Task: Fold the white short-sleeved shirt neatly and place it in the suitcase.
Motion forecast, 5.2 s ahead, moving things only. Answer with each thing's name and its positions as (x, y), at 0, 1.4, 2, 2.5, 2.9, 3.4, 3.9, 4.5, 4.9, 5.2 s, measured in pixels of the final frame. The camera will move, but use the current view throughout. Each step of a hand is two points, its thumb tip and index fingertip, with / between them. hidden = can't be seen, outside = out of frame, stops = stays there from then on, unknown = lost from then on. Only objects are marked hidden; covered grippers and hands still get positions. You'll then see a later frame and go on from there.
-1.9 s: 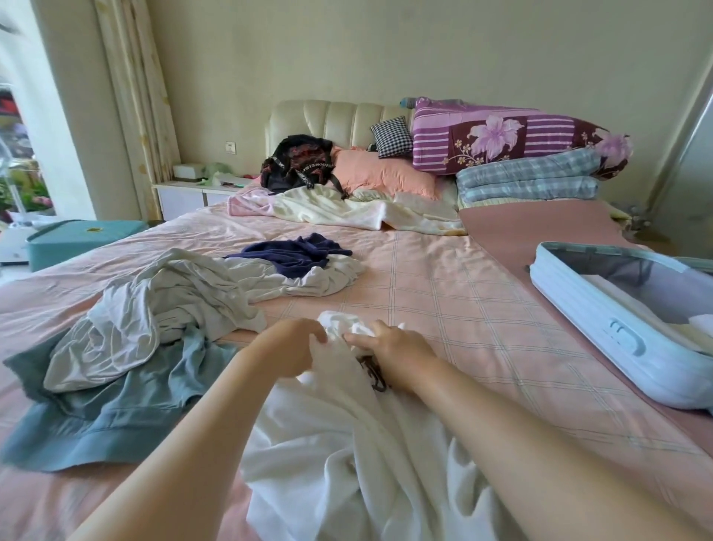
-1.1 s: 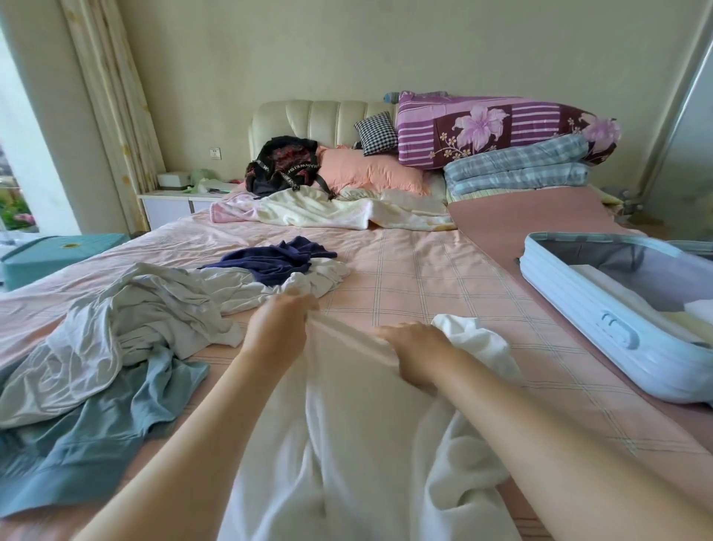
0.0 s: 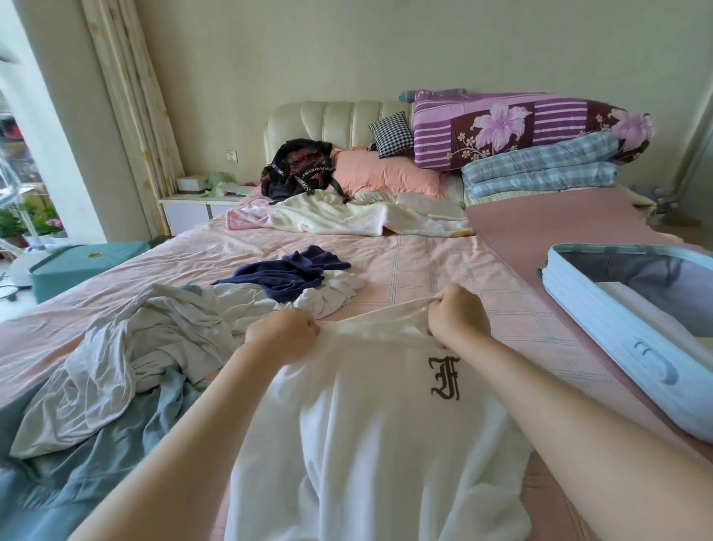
white short-sleeved shirt with black emblem: (379, 435) (393, 412) (432, 404) (441, 431) (421, 434) (425, 414) (421, 432) (430, 432) (420, 422) (421, 436)
left hand: (307, 330)/(312, 333) (393, 322)/(406, 325) (482, 290)/(504, 287) (496, 370)/(506, 369) (344, 327)/(349, 322) (374, 290)/(377, 292) (339, 350)/(312, 342) (263, 320)/(279, 313) (276, 387)/(279, 384) (258, 385)/(273, 366)
right hand: (444, 300)/(437, 304) (485, 356)/(465, 340) (548, 324)/(576, 324) (541, 379)/(520, 372) (472, 336)/(440, 316) (491, 307)/(482, 301) (393, 328)/(372, 320) (330, 365)/(331, 345) (305, 394)/(315, 357) (348, 406)/(351, 359)

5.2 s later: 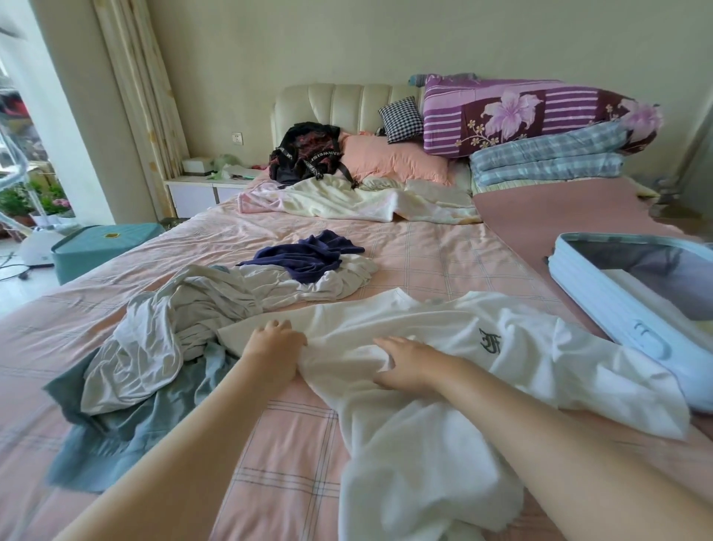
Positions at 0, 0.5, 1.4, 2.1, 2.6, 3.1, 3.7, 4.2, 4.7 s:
white short-sleeved shirt with black emblem: (440, 402) (441, 410) (464, 421) (463, 417) (473, 509) (470, 503) (462, 491) (471, 501) (501, 526)
left hand: (292, 355)/(304, 340) (436, 507)/(402, 436) outside/(494, 499) (409, 410)/(424, 414) (435, 514)/(424, 540) outside outside (517, 466)/(547, 488) outside
right hand: (376, 375)/(376, 335) (464, 527)/(447, 455) (551, 489)/(520, 442) (513, 460)/(505, 455) outside outside outside/(611, 540) (604, 505)/(597, 491) outside

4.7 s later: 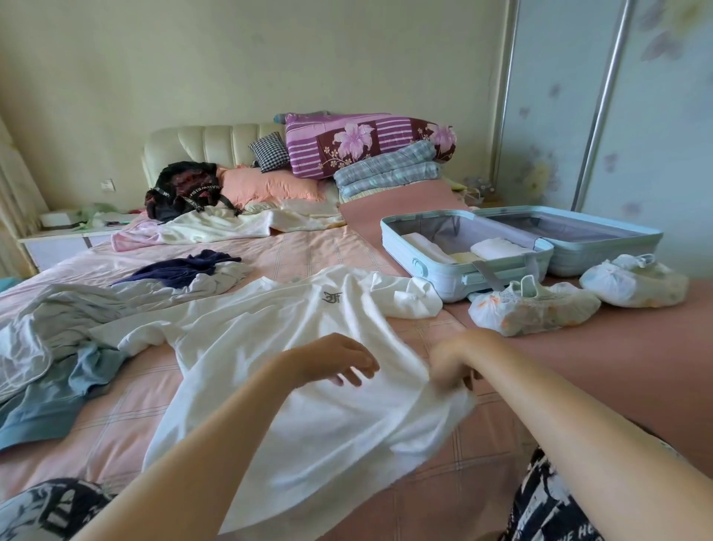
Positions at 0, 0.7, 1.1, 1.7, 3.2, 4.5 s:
white short-sleeved shirt with black emblem: (301, 374) (317, 365) (300, 346) (298, 347) (293, 316) (292, 322)
left hand: (368, 362)/(378, 370) (315, 310)/(327, 312) (243, 281)/(253, 274) (241, 285)/(240, 285) (361, 269)/(361, 258) (307, 279)/(307, 265)
right hand: (439, 383)/(448, 389) (354, 306)/(346, 311) (325, 267)/(315, 266) (333, 271)/(334, 273) (384, 263)/(372, 264) (340, 271)/(332, 266)

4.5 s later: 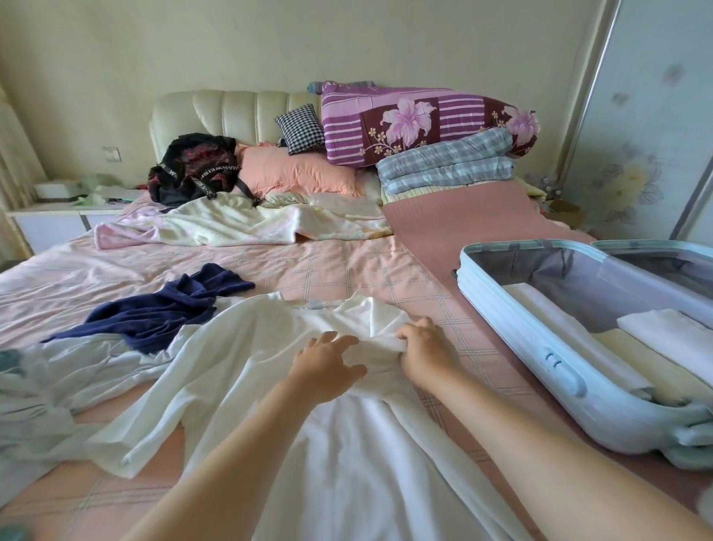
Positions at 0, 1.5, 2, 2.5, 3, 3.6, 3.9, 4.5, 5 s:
white short-sleeved shirt with black emblem: (329, 441) (314, 416) (295, 428) (294, 450) (303, 505) outside outside outside outside
left hand: (359, 365)/(357, 333) (255, 318)/(265, 310) (298, 395)/(300, 344) (242, 390)/(276, 375) (376, 472)/(411, 438) outside outside outside outside
right hand: (411, 349)/(396, 335) (373, 297)/(369, 286) (326, 343)/(332, 325) (326, 431)/(321, 371) (424, 497)/(413, 468) outside outside outside outside

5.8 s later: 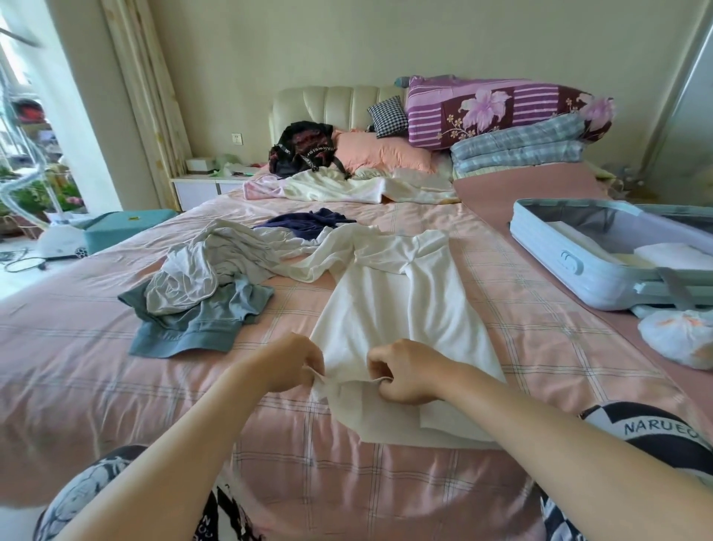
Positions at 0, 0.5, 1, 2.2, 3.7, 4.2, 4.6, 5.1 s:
white short-sleeved shirt with black emblem: (396, 318) (386, 318) (382, 313) (407, 289) (407, 294) (408, 288) (406, 292) (403, 312)
left hand: (315, 378)/(324, 375) (304, 348)/(308, 348) (311, 282)/(315, 274) (370, 241)/(389, 236) (362, 217)/(366, 210) (381, 241)/(374, 228) (384, 268)/(382, 256) (354, 319)/(339, 320)
right hand: (387, 383)/(382, 382) (363, 364)/(353, 370) (362, 285)/(349, 283) (412, 261)/(411, 238) (438, 226)/(435, 228) (414, 257)/(412, 244) (424, 273)/(419, 259) (376, 341)/(376, 308)

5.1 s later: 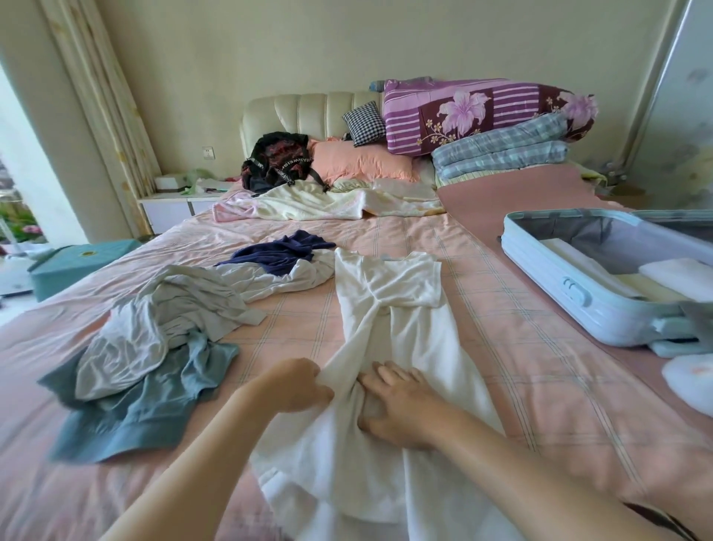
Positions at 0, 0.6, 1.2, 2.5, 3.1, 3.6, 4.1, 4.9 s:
white short-sleeved shirt with black emblem: (390, 374) (403, 392) (401, 399) (412, 411) (413, 408) (403, 357) (400, 359) (405, 357)
left hand: (332, 388)/(315, 387) (375, 462)/(385, 460) (374, 517)/(371, 487) outside/(400, 461) (355, 445)/(364, 451) (348, 320)/(343, 297) (361, 361)/(355, 335) (344, 391)/(335, 398)
right hand: (359, 417)/(358, 368) (407, 409)/(418, 392) outside/(395, 478) outside/(411, 509) (507, 472)/(509, 479) (446, 315)/(438, 295) (432, 352)/(422, 332) (496, 390)/(498, 394)

